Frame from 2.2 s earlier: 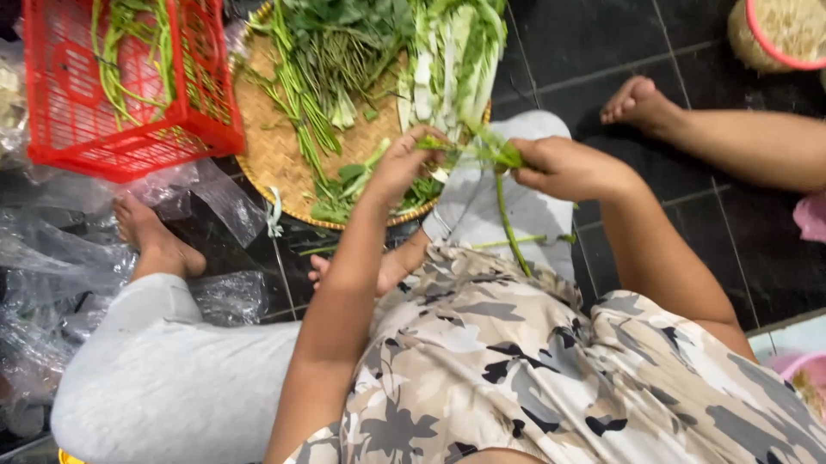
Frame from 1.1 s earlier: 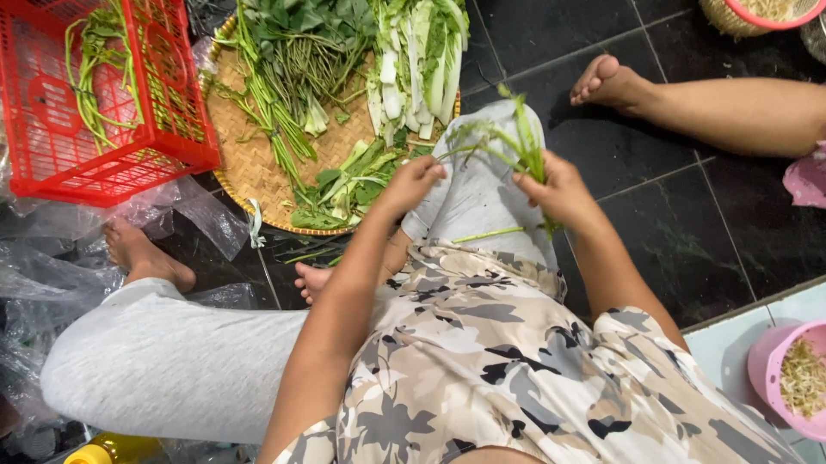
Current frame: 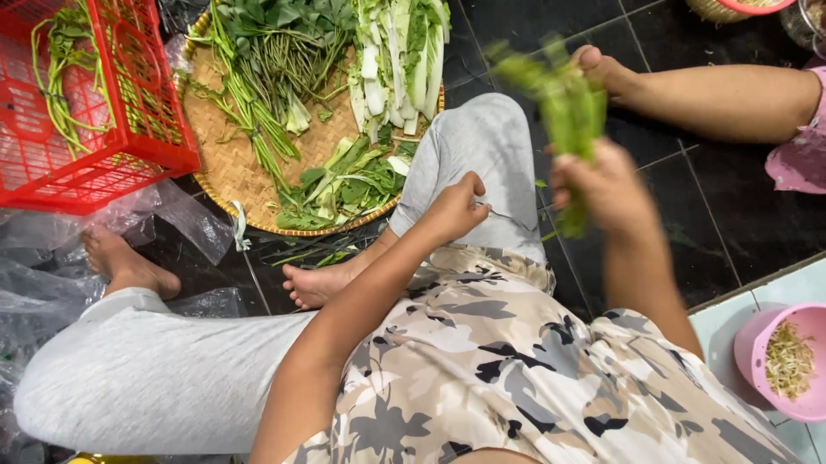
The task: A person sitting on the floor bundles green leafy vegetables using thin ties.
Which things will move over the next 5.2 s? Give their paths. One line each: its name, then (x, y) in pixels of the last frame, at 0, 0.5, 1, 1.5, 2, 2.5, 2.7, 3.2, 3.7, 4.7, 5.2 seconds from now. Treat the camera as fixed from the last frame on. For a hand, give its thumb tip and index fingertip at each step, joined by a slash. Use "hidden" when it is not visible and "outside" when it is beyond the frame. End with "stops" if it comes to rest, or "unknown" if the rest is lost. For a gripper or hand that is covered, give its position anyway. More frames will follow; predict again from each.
leafy green stem bundle with yellowish leaves: (572, 135) (523, 149) (476, 181) stops
thin dark tie: (506, 218) (486, 182) (462, 195) (483, 192) (486, 196) (480, 184) (479, 176) (474, 192) stops
left hand: (490, 212)/(480, 195) (478, 176)/(475, 174) (459, 202)/(458, 194) (443, 214)/(441, 214) (474, 199)/(473, 191) (455, 187)/(442, 186) (480, 197)/(474, 195) (478, 182)/(482, 185) (463, 194)/(464, 193) stops
right hand: (557, 160)/(554, 155) (506, 183)/(504, 153) (490, 221)/(495, 171) (507, 197)/(509, 194) (499, 205)/(502, 198) (505, 177)/(507, 175) (487, 178)/(487, 174) (470, 207)/(479, 184) (486, 199)/(491, 195) (475, 183)/(478, 177) (475, 197)/(478, 194)

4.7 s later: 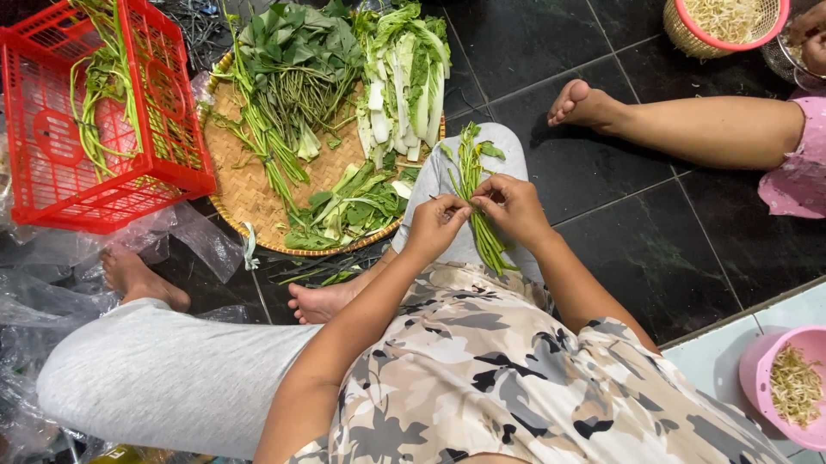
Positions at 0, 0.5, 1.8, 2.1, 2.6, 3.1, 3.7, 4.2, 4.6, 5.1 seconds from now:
left hand: (469, 210)/(468, 208) (464, 206)/(464, 207) (457, 209)/(456, 212) (464, 212)/(460, 210) (482, 218)/(487, 210) (482, 213)/(480, 201) (486, 218)/(484, 203) (479, 213)/(482, 204) (467, 208)/(469, 196) (464, 208)/(469, 198)
right hand: (473, 201)/(476, 195) (474, 213)/(476, 211) (508, 202)/(511, 206) (505, 210)/(504, 210) (474, 204)/(486, 186) (477, 213)/(483, 200) (479, 220)/(486, 209) (493, 222)/(491, 213) (483, 204)/(488, 192) (475, 223)/(479, 214)

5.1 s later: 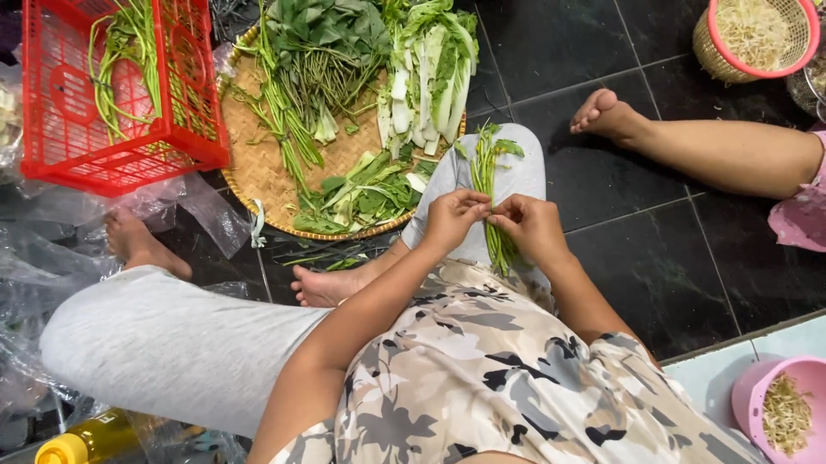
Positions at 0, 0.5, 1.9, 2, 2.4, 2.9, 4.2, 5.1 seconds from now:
leafy green stem bundle with yellowish leaves: (488, 200) (489, 201) (490, 202) (490, 202) (487, 202) (485, 201) (226, 118) (211, 124)
left hand: (483, 207)/(488, 197) (488, 211)/(486, 206) (489, 206)/(491, 207) (488, 206)/(490, 207) (489, 209)/(489, 206) (473, 202)/(473, 204) (298, 346)/(257, 302) (309, 365)/(262, 310)
right hand: (493, 222)/(498, 214) (501, 219)/(505, 219) (498, 206)/(502, 197) (502, 207)/(503, 203) (497, 211)/(498, 211) (506, 219)/(510, 219) (262, 132)/(276, 129) (252, 154)/(260, 134)

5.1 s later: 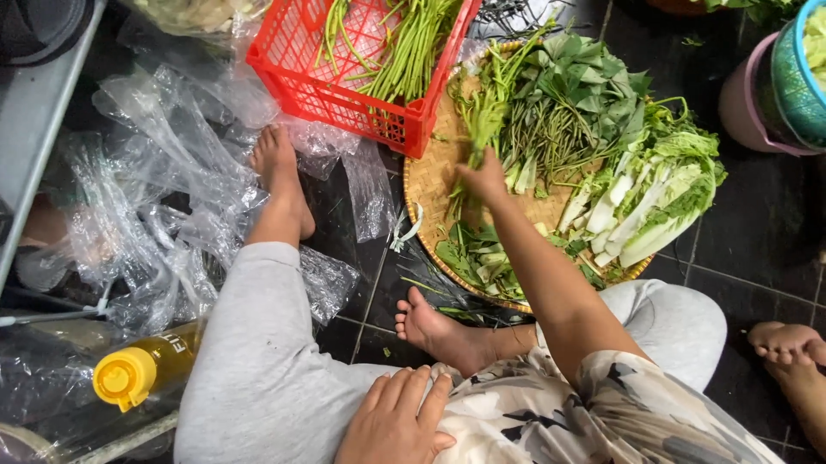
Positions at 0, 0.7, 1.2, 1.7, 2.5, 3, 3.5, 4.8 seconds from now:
leafy green stem bundle with yellowish leaves: (478, 142) (455, 143) stops
long green stem bundle with sparse leaves: (487, 134) (487, 134) (487, 134) (487, 134) (483, 140) (507, 139) (493, 144) (663, 339)
left hand: (448, 451)/(445, 376) (447, 445)/(441, 374) (447, 451)/(441, 377) (447, 450)/(439, 379) (450, 450)/(441, 378) (458, 437)/(450, 373) (457, 431)/(449, 367) (657, 364)/(659, 335)
right hand: (460, 170)/(474, 153) (443, 181)/(466, 147) (445, 178)/(474, 165) (455, 159)/(465, 166) (467, 149)/(465, 155) (505, 165)/(501, 162) (483, 155)/(482, 162) (708, 361)/(680, 358)

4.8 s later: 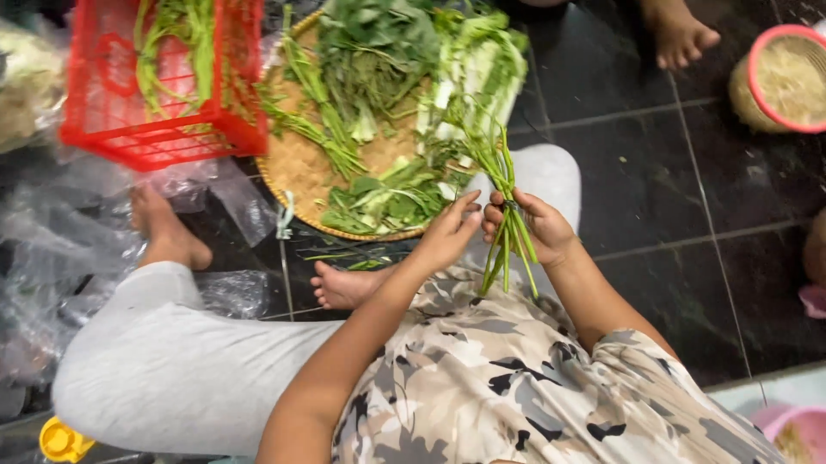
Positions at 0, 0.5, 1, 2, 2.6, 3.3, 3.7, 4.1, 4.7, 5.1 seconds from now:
long green stem bundle with sparse leaves: (506, 196) (538, 219) (546, 223) (550, 221) (552, 219) (546, 221) (544, 221) (539, 218) (549, 221) (548, 221)
left hand: (477, 214)/(479, 192) (532, 225)/(526, 206) (528, 231)/(541, 219) (541, 235)/(541, 233) (534, 229)/(532, 231) (540, 222)/(539, 227) (534, 220)/(534, 222) (527, 230)/(526, 220) (560, 231)/(566, 227) (554, 239)/(563, 219)
right hand: (517, 191)/(495, 200) (544, 221)/(545, 227) (550, 253)/(558, 239) (553, 239)/(560, 227) (575, 222)/(580, 217) (566, 230)/(567, 227) (554, 234)/(559, 234) (562, 228)/(570, 217) (570, 224)/(574, 219) (574, 234)/(578, 235)

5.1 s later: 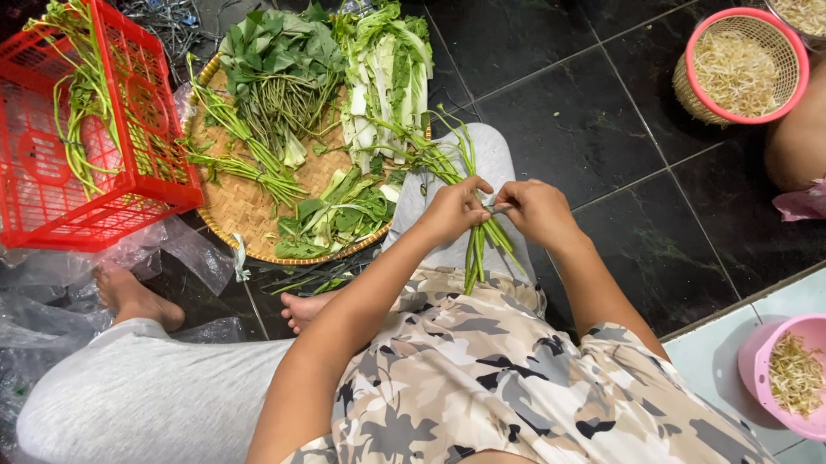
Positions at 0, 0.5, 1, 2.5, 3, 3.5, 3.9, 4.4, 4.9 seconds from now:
long green stem bundle with sparse leaves: (475, 201) (475, 200) (474, 199) (470, 199) (467, 198) (468, 198) (466, 190) (324, 133) (225, 157)
left hand: (486, 217)/(490, 194) (482, 206)/(484, 202) (476, 203)/(473, 204) (473, 202)/(474, 201) (472, 202)/(470, 200) (456, 195)/(454, 196) (356, 273)/(351, 243) (228, 350)/(212, 313) (268, 376)/(229, 337)
right hand: (502, 208)/(506, 208) (484, 212)/(487, 201) (495, 224)/(497, 221) (476, 214)/(479, 208) (479, 208)/(478, 208) (483, 215)/(487, 212) (474, 240)/(491, 214) (328, 153)/(317, 137) (244, 200)/(253, 174)

